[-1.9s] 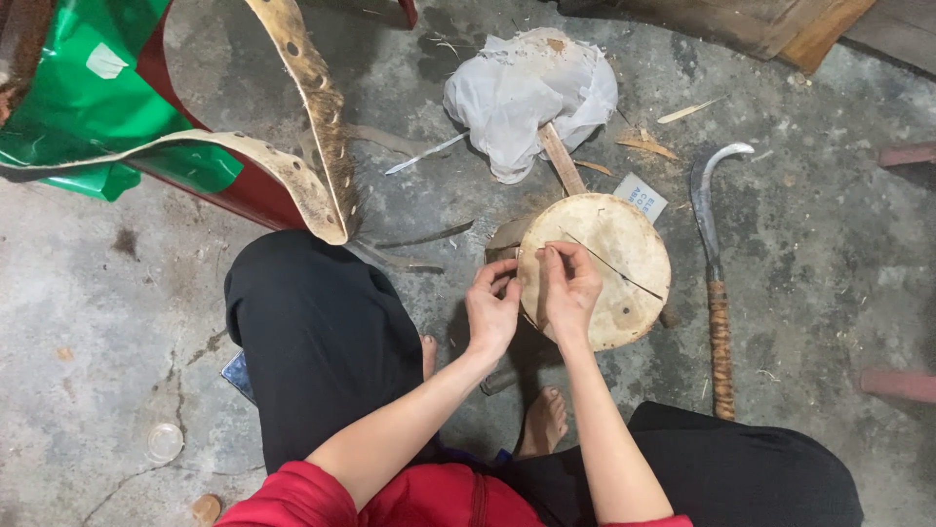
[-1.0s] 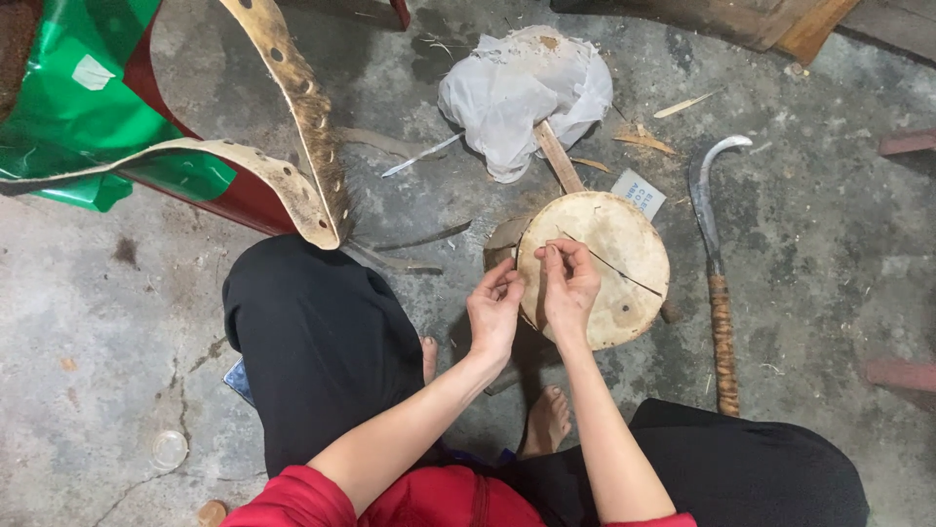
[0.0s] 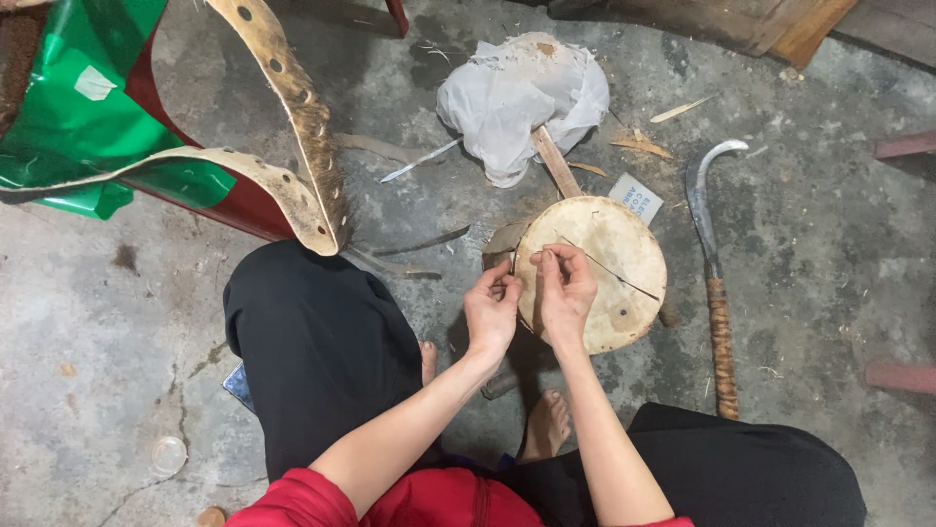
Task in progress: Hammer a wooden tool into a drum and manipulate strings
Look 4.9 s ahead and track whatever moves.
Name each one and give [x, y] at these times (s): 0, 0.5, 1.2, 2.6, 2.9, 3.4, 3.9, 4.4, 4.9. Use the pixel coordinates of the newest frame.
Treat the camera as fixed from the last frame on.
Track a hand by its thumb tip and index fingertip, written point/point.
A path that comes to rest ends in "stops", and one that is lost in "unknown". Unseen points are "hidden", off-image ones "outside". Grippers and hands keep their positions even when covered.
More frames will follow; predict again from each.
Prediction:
wooden-handled claw hammer: [499, 386] [499, 386] [499, 386] [499, 386] [499, 386] [499, 386] [499, 386] [499, 386] [521, 376]
short thin dark strip: [512, 263] [513, 266] [509, 265] [501, 259] [501, 259] [497, 256] [496, 256] [493, 256] hidden
left hand: [518, 282]/[508, 261] [515, 281]/[510, 260] [513, 282]/[506, 261] [505, 269]/[499, 261] stops
right hand: [549, 249]/[547, 247] [545, 252]/[541, 250] [523, 262]/[519, 258] [512, 262]/[507, 264] [511, 264]/[507, 265] [507, 266]/[504, 266] [508, 268]/[504, 264] [713, 313]/[710, 302] [627, 334]/[628, 335]

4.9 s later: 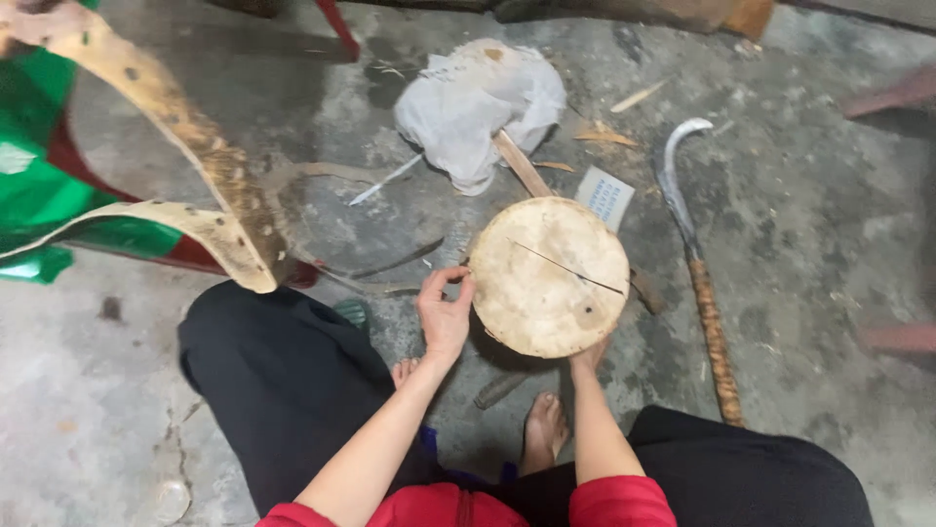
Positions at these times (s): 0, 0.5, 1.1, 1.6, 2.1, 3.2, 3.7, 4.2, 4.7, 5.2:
wooden-handled claw hammer: [512, 382] [604, 361] [509, 381] [502, 380] [504, 382] [512, 374] [512, 382] [513, 379] [562, 390] [547, 401]
left hand: [467, 277]/[468, 272] [472, 275]/[470, 273] [468, 282]/[465, 284] [469, 286]/[466, 285] [470, 286]/[467, 285] [470, 287]/[467, 288] [470, 286]/[469, 286] [474, 287]/[471, 286] [479, 288]/[476, 281] [483, 291]/[476, 284]
right hand: [615, 327]/[617, 327] [628, 325]/[633, 330] [496, 394]/[504, 373] [492, 390]/[497, 373] [493, 386]/[498, 372] [495, 394]/[500, 373] [497, 397]/[504, 374] [498, 392]/[502, 372] [546, 394]/[547, 397] [528, 401]/[533, 406]

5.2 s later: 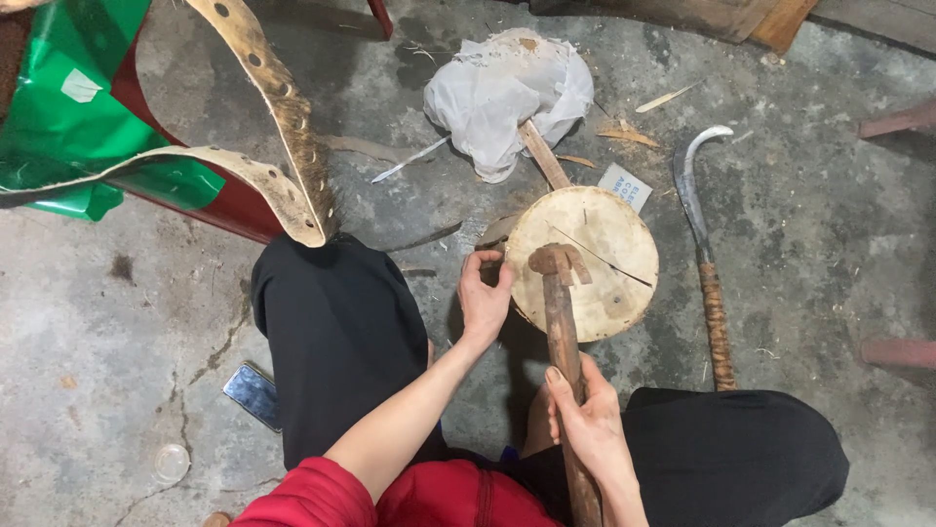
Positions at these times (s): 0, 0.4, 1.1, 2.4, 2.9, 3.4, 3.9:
wooden-handled claw hammer: [567, 372] [558, 368] [548, 357] [552, 362] [545, 363] [614, 365] [677, 387]
left hand: [505, 267]/[498, 260] [505, 266]/[499, 261] [500, 264]/[494, 265] [501, 267]/[496, 266] [499, 263]/[494, 268] [512, 259]/[511, 245] [522, 247]/[521, 241]
right hand: [548, 371]/[552, 377] [539, 369]/[540, 365] [529, 353]/[529, 339] [536, 366]/[541, 342] [529, 358]/[531, 348] [597, 364]/[595, 366] [670, 378]/[658, 361]

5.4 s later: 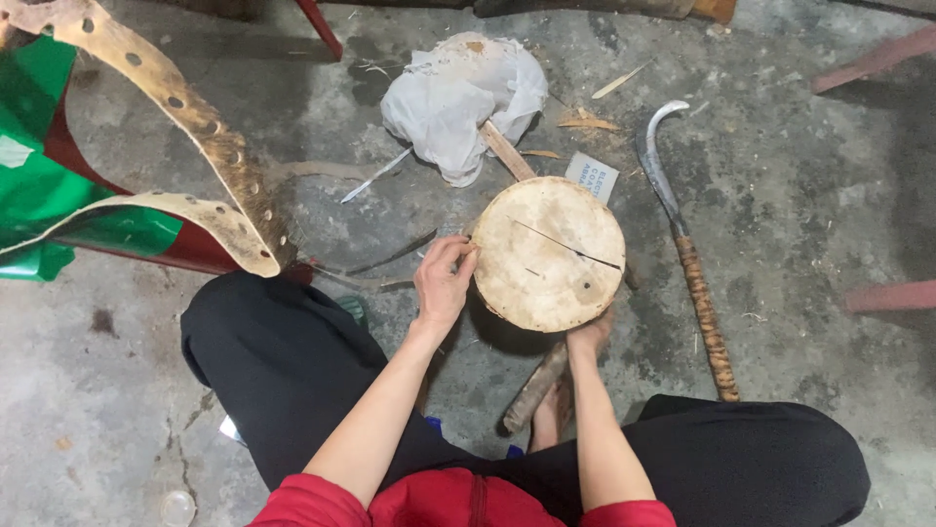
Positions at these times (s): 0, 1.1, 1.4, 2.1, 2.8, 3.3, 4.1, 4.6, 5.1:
wooden-handled claw hammer: [553, 366] [498, 412] [498, 412] [498, 412] [498, 412] [498, 412] [542, 372] [656, 339] [527, 361]
right hand: [613, 306]/[602, 294] [467, 260]/[469, 260] [467, 258]/[468, 260] [469, 258]/[468, 258] [469, 257]/[469, 257] [474, 255]/[472, 251] [569, 311]/[587, 319] [668, 293]/[676, 296] [506, 374]/[509, 365]

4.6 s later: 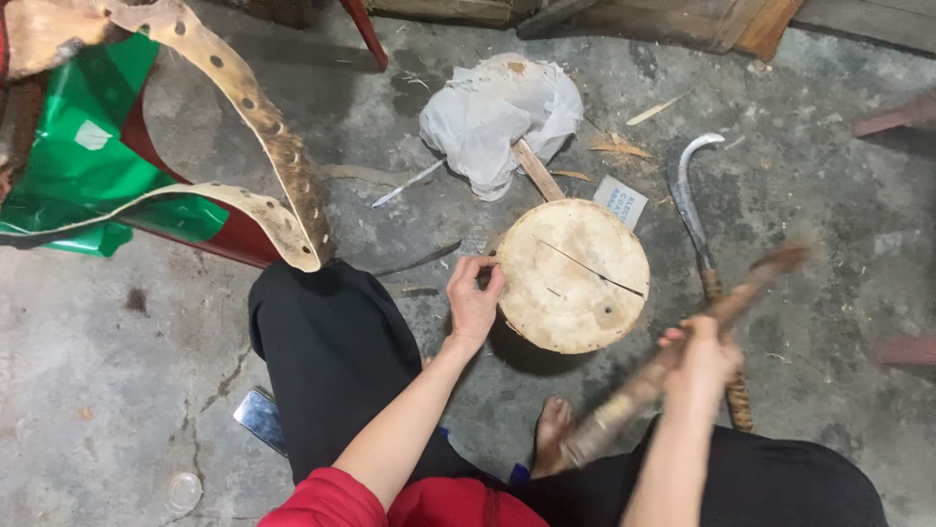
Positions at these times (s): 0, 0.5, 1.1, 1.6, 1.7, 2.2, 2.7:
wooden-handled claw hammer: [673, 363] [545, 371] stops
right hand: [690, 317]/[698, 322] [525, 381]/[528, 372] [522, 371]/[528, 375] stops

